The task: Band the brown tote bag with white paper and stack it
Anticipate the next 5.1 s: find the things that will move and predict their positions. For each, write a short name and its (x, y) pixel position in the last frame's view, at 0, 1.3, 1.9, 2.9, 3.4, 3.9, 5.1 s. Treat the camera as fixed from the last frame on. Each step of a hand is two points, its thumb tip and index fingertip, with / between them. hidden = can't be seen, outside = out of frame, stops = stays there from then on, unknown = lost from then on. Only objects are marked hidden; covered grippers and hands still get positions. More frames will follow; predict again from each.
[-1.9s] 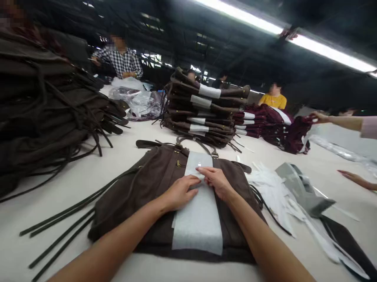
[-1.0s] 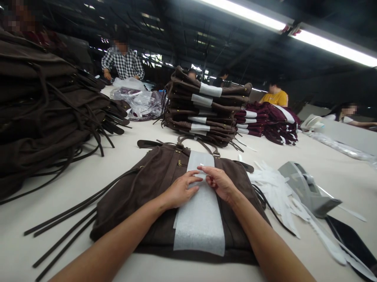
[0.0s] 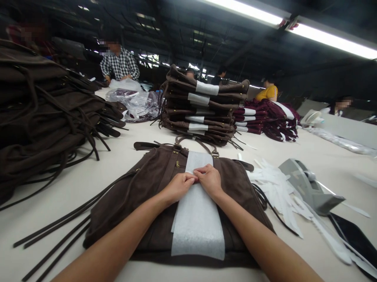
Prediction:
piece of clear tape: hidden hidden hidden hidden (339, 187) (346, 216) (197, 181)
left hand: (196, 179)/(201, 183) (195, 191)/(198, 194) (196, 193)/(197, 194) unknown
right hand: (195, 171)/(194, 172) (195, 172)/(201, 173) (195, 186)/(199, 176) (336, 182)/(333, 189) (344, 187)/(343, 194) (344, 212)/(341, 217) (197, 173)/(200, 170)

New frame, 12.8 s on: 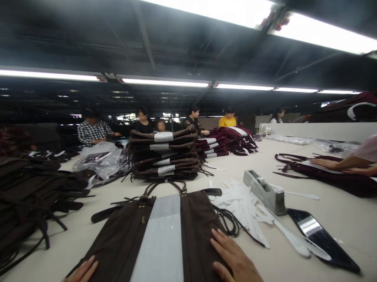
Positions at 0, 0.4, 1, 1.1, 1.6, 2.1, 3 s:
brown tote bag: (160, 239) (152, 267) (144, 268) (144, 268) (132, 182) (115, 213) (146, 281)
white paper band: (162, 237) (160, 265) (150, 259) (152, 258) (127, 186) (115, 172) outside
right hand: (214, 267)/(209, 240) (251, 273)/(248, 252) (238, 249)/(233, 239) (238, 251)/(233, 243) (225, 268)/(215, 262) (190, 244)/(183, 234) (210, 236)/(213, 230)

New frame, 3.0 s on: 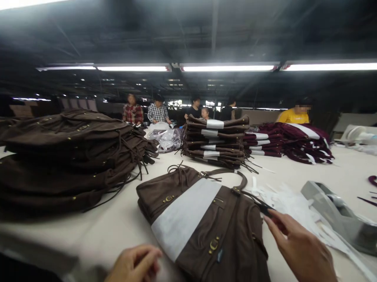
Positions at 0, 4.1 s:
brown tote bag: (200, 223) (211, 81)
white paper band: (186, 215) (213, 83)

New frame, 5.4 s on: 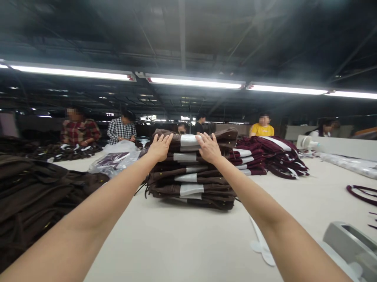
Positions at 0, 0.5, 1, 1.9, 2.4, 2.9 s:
left hand: (165, 151)/(172, 135) (171, 197)/(175, 185) (171, 222)/(174, 215) (157, 238)/(160, 231) unknown
right hand: (201, 149)/(197, 138) (198, 214)/(197, 210) (189, 199)/(190, 202) (198, 224)/(196, 217) unknown

